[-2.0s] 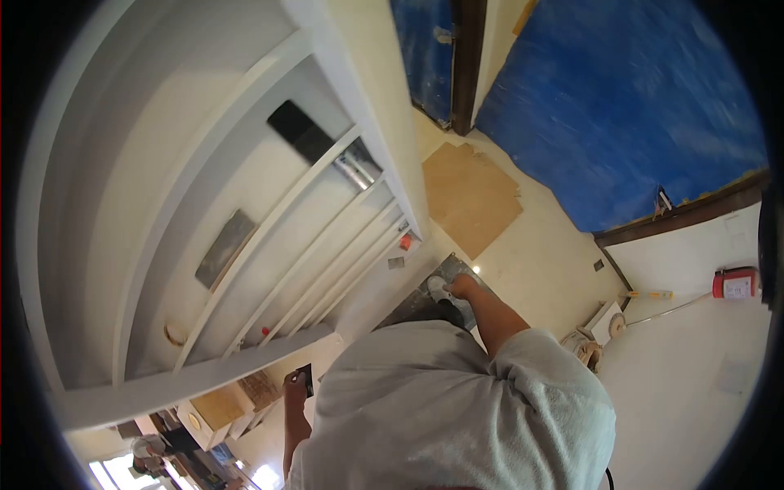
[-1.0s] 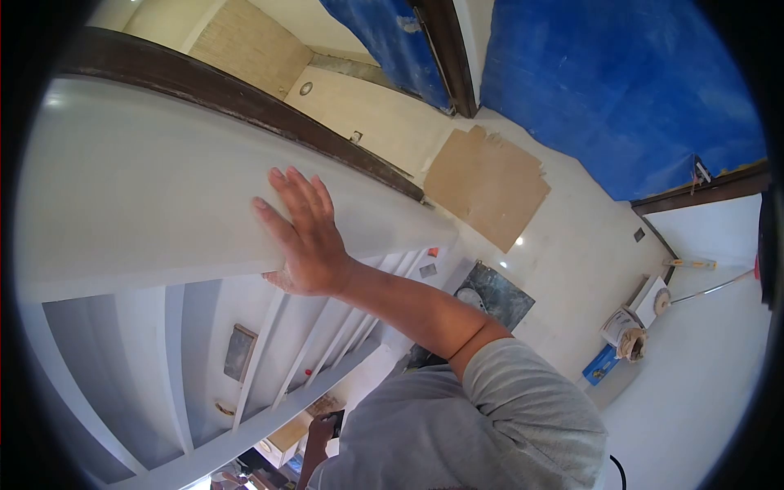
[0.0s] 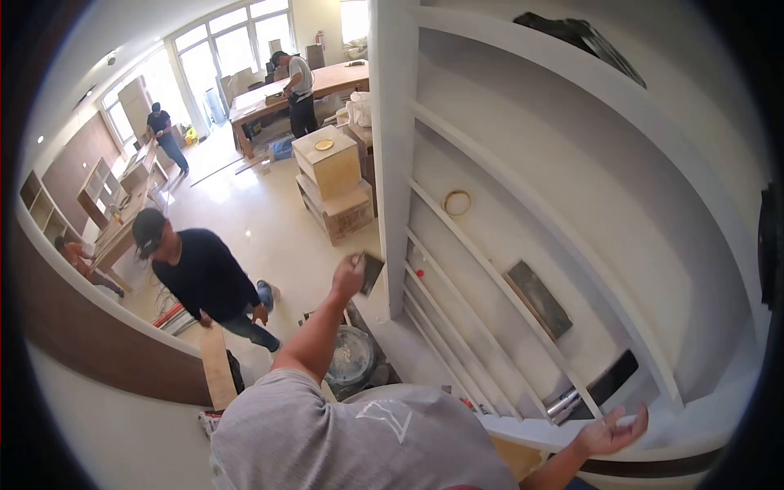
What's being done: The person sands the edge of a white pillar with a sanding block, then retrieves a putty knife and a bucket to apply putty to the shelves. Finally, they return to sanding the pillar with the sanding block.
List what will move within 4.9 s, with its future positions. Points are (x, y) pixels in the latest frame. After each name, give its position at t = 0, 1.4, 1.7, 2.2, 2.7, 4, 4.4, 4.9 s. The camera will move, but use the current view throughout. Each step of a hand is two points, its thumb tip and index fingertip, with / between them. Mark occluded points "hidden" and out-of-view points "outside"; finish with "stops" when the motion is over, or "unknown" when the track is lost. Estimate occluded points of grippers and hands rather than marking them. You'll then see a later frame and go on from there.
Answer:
black sandpaper sanding pad: (366, 272) (520, 145) (460, 98) (396, 32) (420, 240) (431, 481) (446, 487) outside
left hand: (363, 259)/(358, 254) (318, 344)/(312, 344) (350, 313)/(346, 311) (309, 363)/(299, 369) (363, 295)/(362, 287) (444, 372)/(444, 361) (441, 375)/(442, 364) (436, 372)/(438, 361)
right hand: (624, 409)/(644, 407) (523, 143)/(528, 139) (464, 89)/(461, 94) (385, 28)/(407, 33) (418, 239)/(428, 244) (439, 479)/(434, 478) (455, 482)/(452, 480) outside

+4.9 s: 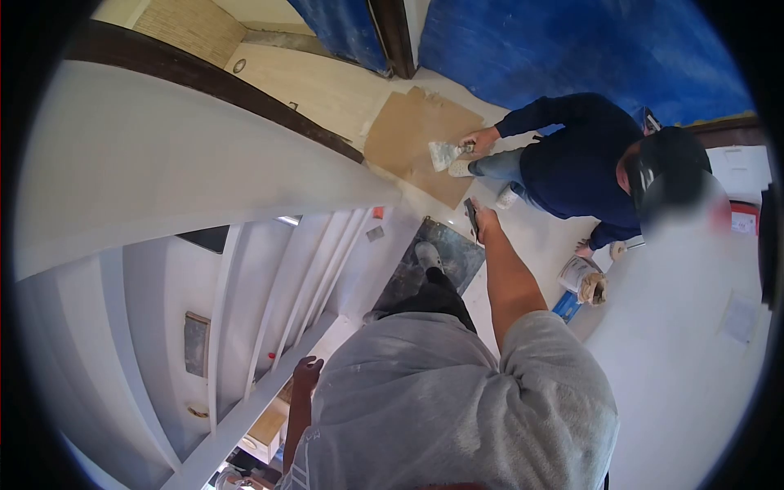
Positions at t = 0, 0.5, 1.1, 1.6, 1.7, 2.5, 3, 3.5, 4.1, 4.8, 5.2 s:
black sandpaper sanding pad: (472, 218) (441, 203) (401, 262) (296, 346) (285, 364) (283, 364) (315, 346) (356, 388) (392, 420) (407, 453) (422, 427)
putty-crusted knife with yellow handle: (451, 152) (451, 152) (381, 232) (236, 420) (228, 434) (242, 480) outside (462, 474) (509, 445) (516, 438) (495, 440)
left hand: (321, 362)/(313, 357) (314, 370)/(306, 366) (327, 341)/(319, 337) (285, 371)/(291, 349) (284, 385)/(284, 367) (287, 435)/(277, 425) (369, 449)/(363, 455) (455, 425)/(464, 416) (495, 399)/(504, 385) (518, 410)/(527, 407) (501, 417)/(507, 414)
right hand: (470, 197)/(465, 206) (444, 179)/(437, 188) (394, 244)/(398, 245) (287, 334)/(269, 332) (274, 352)/(254, 349) (258, 362)/(267, 356) (306, 356)/(311, 349) (330, 360)/(320, 350) (404, 426)/(397, 422) (418, 460)/(410, 454) (426, 435)/(419, 428)

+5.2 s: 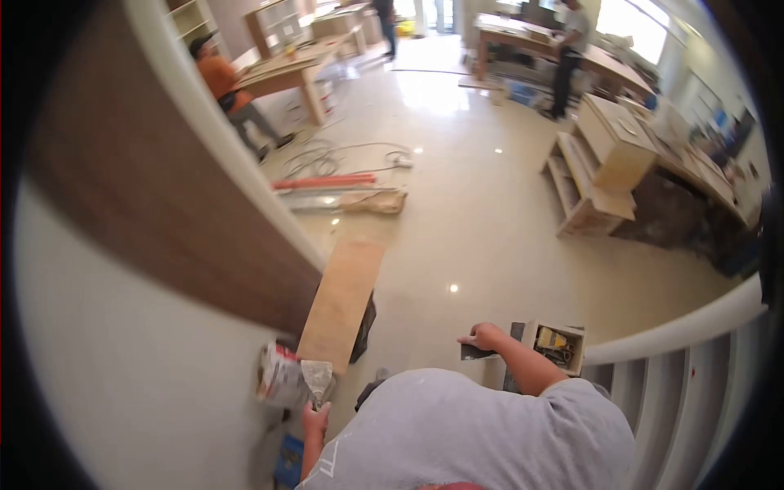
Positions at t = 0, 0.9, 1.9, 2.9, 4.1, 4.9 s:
black sandpaper sanding pad: (475, 350) (563, 254) (568, 82) (635, 100) (654, 89) (644, 92)
putty-crusted knife with yellow handle: (317, 385) (480, 136) (582, 88) hidden hidden (657, 115)
clean putty knife with black handle: hidden hidden hidden hidden (663, 81) (661, 98)
left hand: (326, 404)/(319, 408) (482, 130)/(476, 137) (572, 65)/(574, 70) (633, 72)/(633, 75) (663, 80)/(661, 81) (657, 95)/(656, 97)
right hand: (461, 337)/(473, 336) (569, 249)/(566, 253) (571, 76)/(569, 81) (643, 99)/(638, 100) (657, 89)/(659, 92) (650, 95)/(647, 97)

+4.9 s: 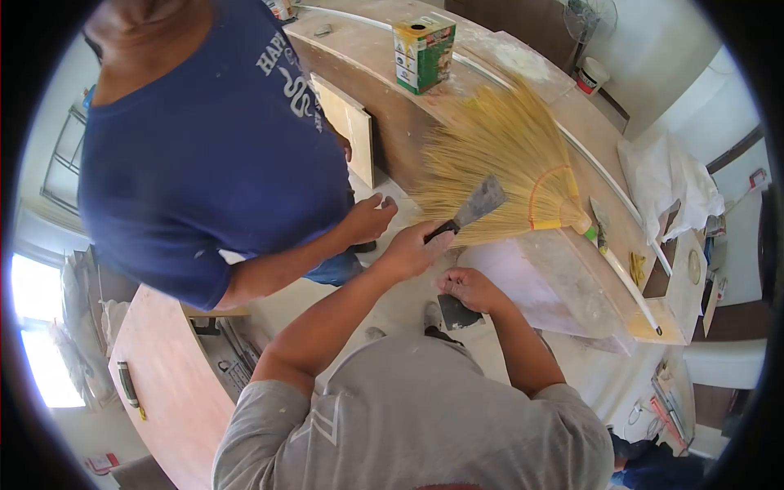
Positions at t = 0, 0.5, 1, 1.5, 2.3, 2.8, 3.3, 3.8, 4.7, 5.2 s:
black sandpaper sanding pad: (457, 312) (460, 337) (414, 335) (362, 331) (285, 302) (299, 261) (255, 223) (229, 129) (177, 109) (156, 89)
clean putty knife with black handle: (468, 212) (340, 336) (150, 307) hidden hidden (237, 143) (196, 147) (172, 160) (138, 134) (122, 103)
left hand: (451, 238)/(445, 244) (339, 340)/(327, 338) (156, 313)/(153, 311) (215, 199)/(216, 199) (260, 158)/(257, 162) (245, 143)/(240, 149) (205, 146)/(198, 152) (167, 166)/(165, 172) (136, 135)/(136, 137) (122, 100)/(123, 100)
right hand: (438, 283)/(441, 289) (447, 331)/(454, 328) (394, 346)/(401, 349) (360, 331)/(363, 333) (281, 303)/(284, 303) (298, 258)/(302, 260) (253, 223)/(256, 227) (225, 129)/(227, 133) (175, 108)/(178, 110) (154, 88)/(155, 90)

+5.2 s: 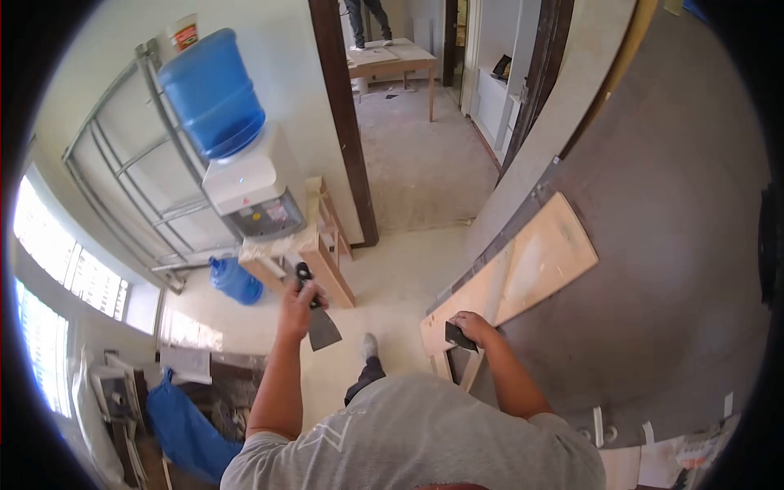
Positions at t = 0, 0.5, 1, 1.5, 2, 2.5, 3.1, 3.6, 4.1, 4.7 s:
black sandpaper sanding pad: (461, 336) (465, 240) (481, 135) (503, 104) hidden hidden (568, 91) (577, 79) (539, 103) (450, 132)
clean putty knife with black handle: (315, 306) (400, 152) (409, 118) (452, 94) (497, 85) (549, 54) hidden hidden hidden hidden
left hand: (313, 281)/(316, 284) (410, 139)/(408, 146) (412, 112)/(414, 116) (452, 94)/(453, 96) (496, 82)/(499, 83) (552, 55)/(552, 56) (580, 72)/(580, 73) (576, 90)/(576, 92) (574, 72)/(576, 74) (485, 114)/(487, 124)
right hand: (451, 322)/(449, 324) (464, 226)/(460, 229) (479, 127)/(476, 130) (504, 99)/(503, 101) (565, 88)/(569, 93) (572, 97)/(574, 100) (572, 90)/(573, 91) (582, 77)/(584, 79) (550, 101)/(542, 109) (452, 132)/(449, 137)

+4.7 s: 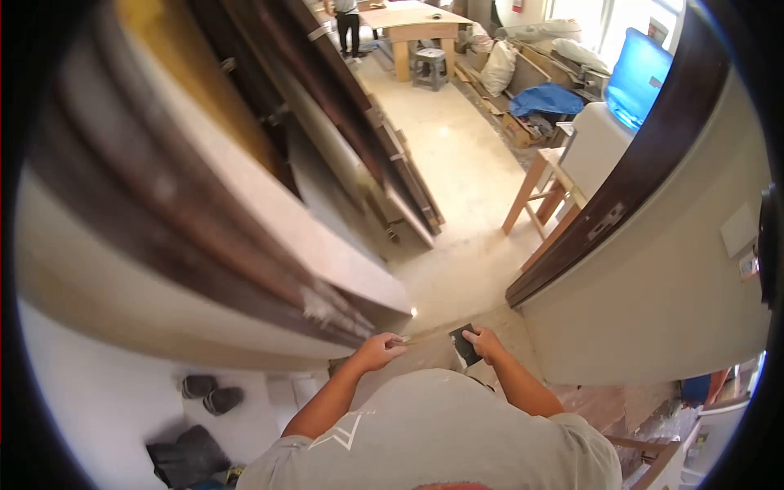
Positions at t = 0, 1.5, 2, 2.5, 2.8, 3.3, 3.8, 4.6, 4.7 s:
black sandpaper sanding pad: (466, 344) (472, 55) (420, 41) (387, 34) (358, 25) (353, 20) (350, 37) (337, 19) (329, 11)
left hand: (405, 351)/(399, 342) (410, 130)/(406, 136) (374, 71)/(372, 76) (351, 76)/(350, 81) (331, 65)/(328, 69) (318, 51)/(315, 52) (314, 47)/(313, 49) (306, 37)/(305, 38) (305, 38)/(304, 39)
right hand: (465, 333)/(467, 336) (469, 52)/(468, 53) (453, 75)/(455, 78) (386, 32)/(386, 34) (357, 23)/(356, 25) (351, 18)/(350, 20) (346, 36)/(351, 38) (335, 17)/(337, 19) (327, 9)/(328, 11)

